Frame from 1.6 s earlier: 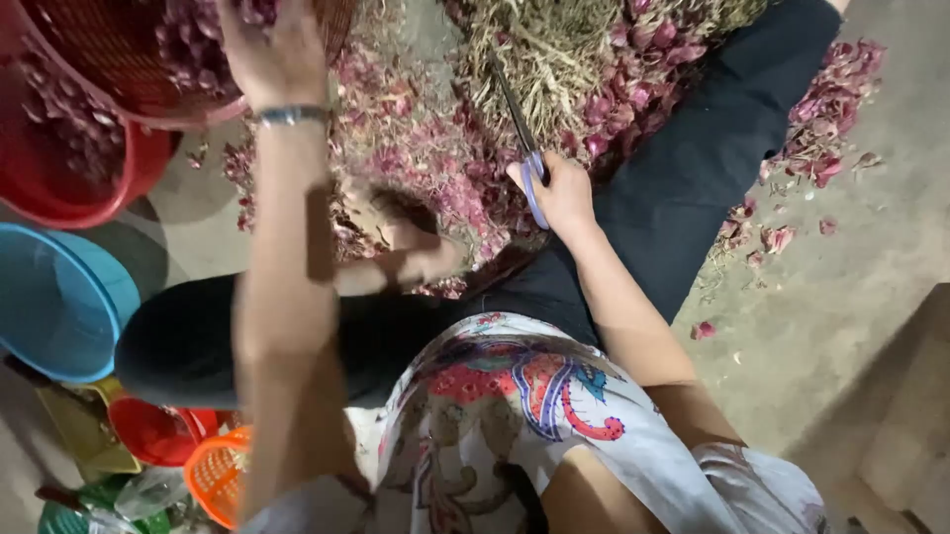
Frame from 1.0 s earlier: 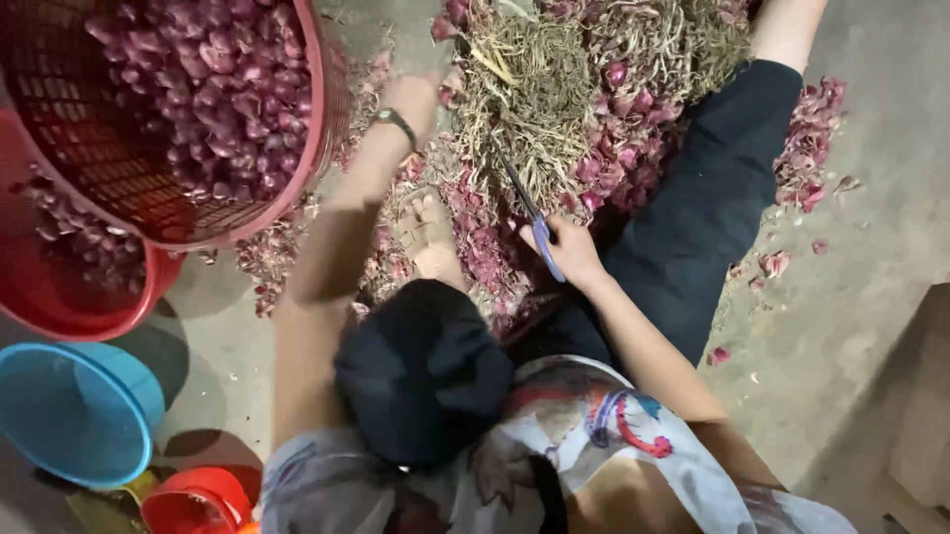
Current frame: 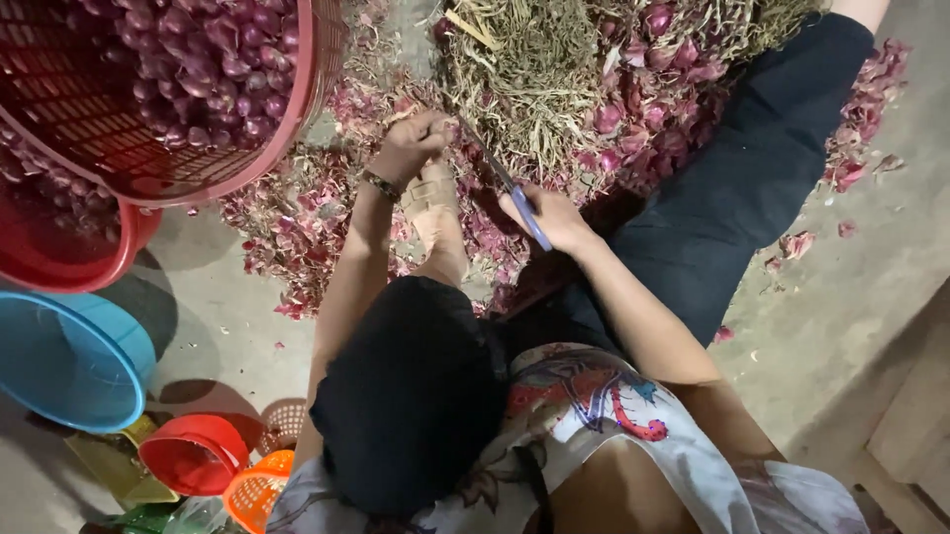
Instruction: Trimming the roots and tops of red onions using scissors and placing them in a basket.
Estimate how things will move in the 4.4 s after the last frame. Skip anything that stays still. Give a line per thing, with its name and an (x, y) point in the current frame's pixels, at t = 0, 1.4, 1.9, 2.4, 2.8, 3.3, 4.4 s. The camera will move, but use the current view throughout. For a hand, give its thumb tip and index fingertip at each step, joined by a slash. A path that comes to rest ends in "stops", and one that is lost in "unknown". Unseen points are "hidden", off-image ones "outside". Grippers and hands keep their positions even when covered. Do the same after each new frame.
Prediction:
purple-handled scissors: (509, 184) (597, 136) (632, 124) (603, 137) (611, 132) (600, 139) (592, 131)
red onion: (442, 131) (565, 161) (561, 182) (561, 153) (560, 148) (554, 158) (526, 166)
left hand: (449, 137)/(449, 120) (551, 164)/(563, 139) (546, 179)/(561, 169) (522, 169)/(534, 155) (557, 167)/(536, 174) (526, 158)/(523, 156) (537, 173)/(540, 155)
right hand: (502, 205)/(517, 212) (544, 192)/(571, 166) (573, 173)/(582, 163) (581, 143)/(562, 163) (583, 142)/(560, 157) (577, 141)/(559, 168) (554, 169)/(564, 167)

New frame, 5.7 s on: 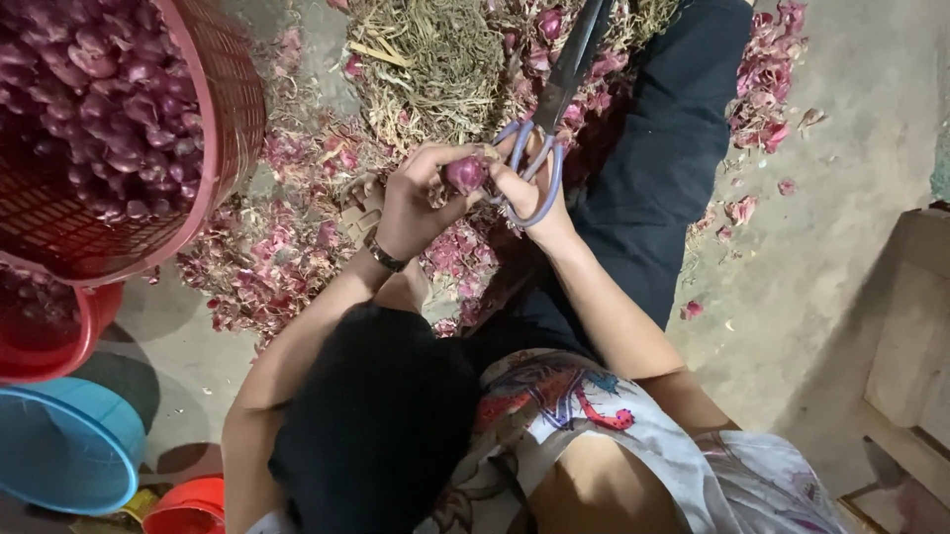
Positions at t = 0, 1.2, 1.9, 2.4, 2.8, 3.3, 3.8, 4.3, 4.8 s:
purple-handled scissors: (546, 113) (523, 129) (495, 139) (452, 137) (476, 195) (477, 218) (482, 213) (468, 219) (503, 166)
red onion: (466, 174) (466, 164) (451, 198) (385, 182) (348, 180) (383, 186) (376, 187) (377, 184) hidden
bunch of red onions with dried stalks: (427, 62) (427, 62) (427, 62) (427, 62) (427, 62) (427, 62) (427, 62) (427, 62) (437, 80)
left hand: (480, 193)/(473, 148) (463, 182)/(466, 150) (416, 158)/(429, 167) (350, 212)/(332, 173) (364, 192)/(344, 154) (391, 200)/(377, 169) (400, 200)/(370, 168) (396, 189)/(370, 173) (399, 114)/(397, 72)
right hand: (487, 167)/(497, 153) (467, 187)/(482, 154) (461, 207)/(466, 171) (405, 202)/(421, 160) (474, 237)/(489, 209) (481, 258)/(496, 228) (479, 250)/(508, 234) (472, 253)/(498, 242) (492, 188)/(522, 194)

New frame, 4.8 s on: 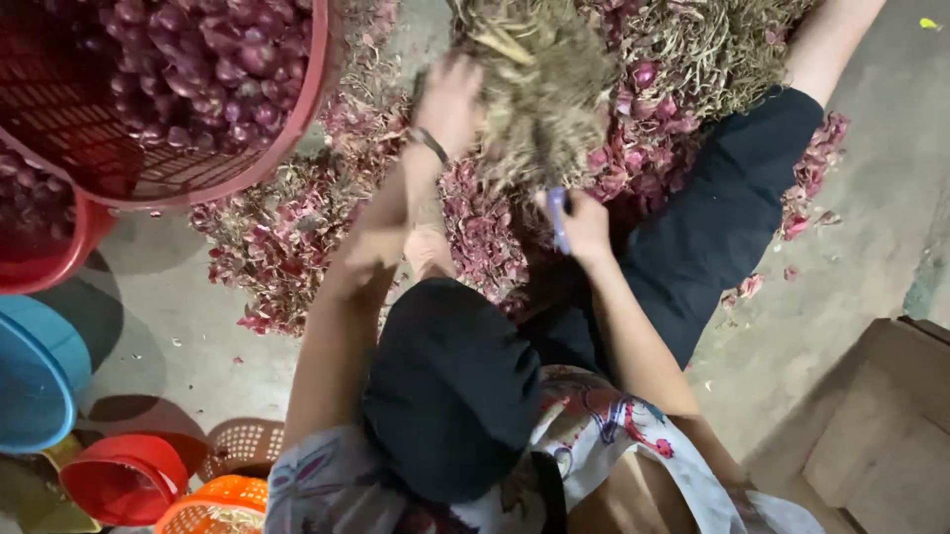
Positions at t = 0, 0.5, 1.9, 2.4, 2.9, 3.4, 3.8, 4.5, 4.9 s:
purple-handled scissors: (551, 181) (566, 183) (525, 179) (532, 156) (535, 155) (546, 153) (565, 143) (571, 144) (578, 141)
red onion: hidden hidden (483, 160) (502, 177) (505, 187) (509, 192) (515, 178) (510, 174) (514, 191)
left hand: (467, 102)/(476, 62) (464, 100)/(470, 68) (477, 159)/(483, 136) (492, 194)/(504, 161) (502, 204)/(511, 172) (498, 202)/(510, 171) (506, 189)/(504, 162) (504, 185)/(497, 168) (507, 193)/(512, 174)
right hand: (537, 198)/(558, 211) (554, 197)/(564, 208) (507, 206)/(518, 214) (514, 186)/(522, 193) (510, 191)/(521, 190) (517, 197)/(517, 190) (512, 187)/(516, 170) (520, 188)/(531, 168) (524, 184)/(527, 166)

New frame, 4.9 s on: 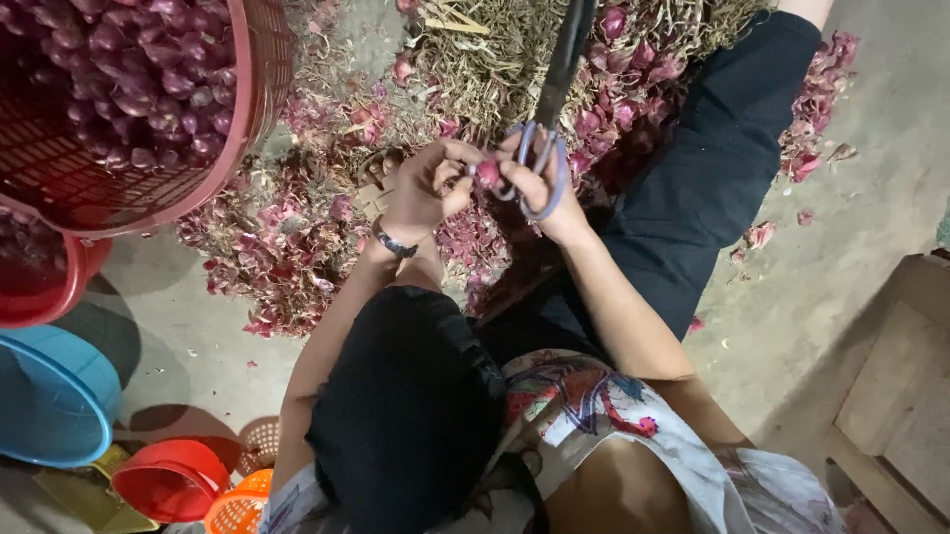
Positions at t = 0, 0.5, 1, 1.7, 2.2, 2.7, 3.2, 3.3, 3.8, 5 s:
purple-handled scissors: (548, 110) (563, 110) (542, 134) (502, 181) (547, 149) (541, 150) (545, 155) (547, 154) (546, 152) (448, 195)
red onion: (487, 174) (494, 177) (446, 138) (446, 132) hidden hidden hidden hidden hidden hidden
left hand: (480, 176)/(482, 157) (477, 175)/(490, 159) (450, 149)/(444, 114) (461, 147)/(440, 112) (243, 180)/(236, 160) (43, 269)/(14, 277) (24, 248)/(14, 248) (19, 251)/(20, 244) (44, 251)/(51, 241) (360, 183)/(350, 159)
right hand: (496, 165)/(499, 145) (504, 150)/(519, 144) (509, 177)/(534, 161) (500, 223)/(524, 213) (531, 178)/(544, 182) (531, 176)/(539, 179) (536, 180)/(546, 184) (538, 180)/(547, 184) (538, 182)/(551, 182) (455, 235)/(475, 199)

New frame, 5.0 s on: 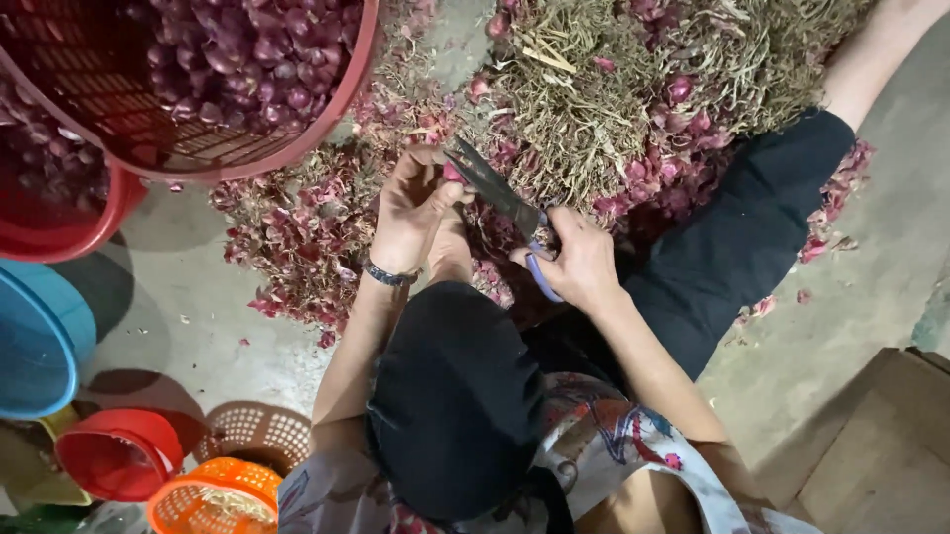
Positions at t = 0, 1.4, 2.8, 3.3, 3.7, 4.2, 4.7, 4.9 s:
purple-handled scissors: (520, 214) (552, 148) (547, 196) (533, 221) (523, 219) (552, 147) (572, 158) (595, 140)
red onion: (453, 174) (501, 192) hidden hidden hidden hidden hidden hidden
red onion: hidden hidden hidden (449, 141) (464, 164) (497, 151) (517, 153) (518, 156)
left hand: (456, 183)/(450, 158) (504, 203)/(495, 178) (478, 96)/(487, 68) (469, 144)/(471, 128) (477, 166)/(477, 153) (497, 169)/(500, 134) (512, 171)/(523, 135) (513, 175)/(512, 150)
right hand: (518, 252)/(543, 223) (517, 185)/(519, 183) (529, 229)/(553, 227) (524, 245)/(542, 248) (520, 247)/(535, 247) (499, 178)/(523, 165) (519, 176)/(541, 160) (526, 177)/(537, 161)

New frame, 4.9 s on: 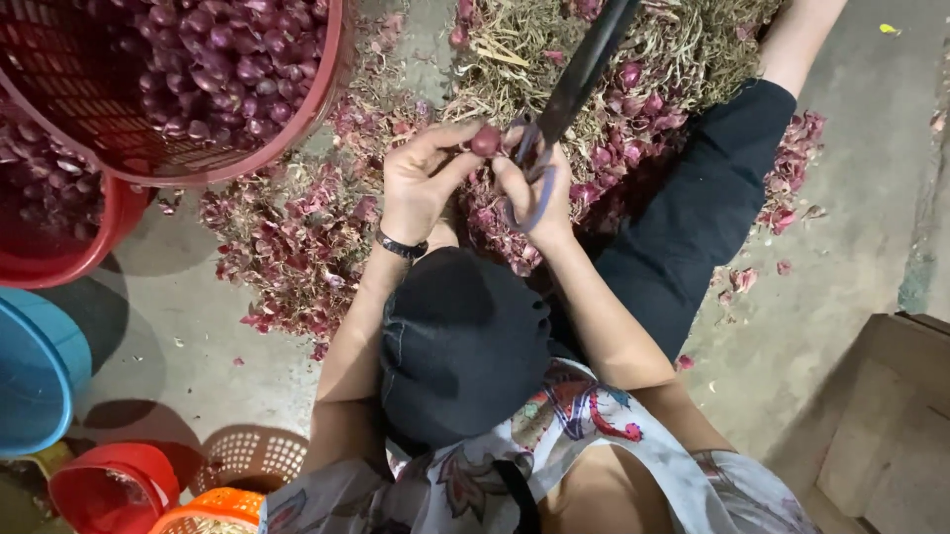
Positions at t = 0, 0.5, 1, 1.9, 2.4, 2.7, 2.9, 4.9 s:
purple-handled scissors: (555, 119) (529, 119) (511, 125) (488, 182) (499, 185) (505, 174) (516, 187) (526, 215)
red onion: (485, 141) (480, 160) (469, 164) (438, 146) (440, 142) (430, 141) (417, 140) hidden
left hand: (483, 159)/(479, 134) (487, 180)/(486, 132) (478, 177)/(468, 149) (450, 155)/(423, 146) (432, 151)/(420, 141) (443, 160)/(428, 128) (434, 156)/(399, 117) unknown
right hand: (495, 160)/(505, 145) (492, 167)/(496, 157) (471, 171)/(481, 154) (475, 220)/(503, 199) (486, 218)/(504, 207) (493, 218)/(524, 173) (511, 231)/(544, 185) (527, 246)/(541, 241)

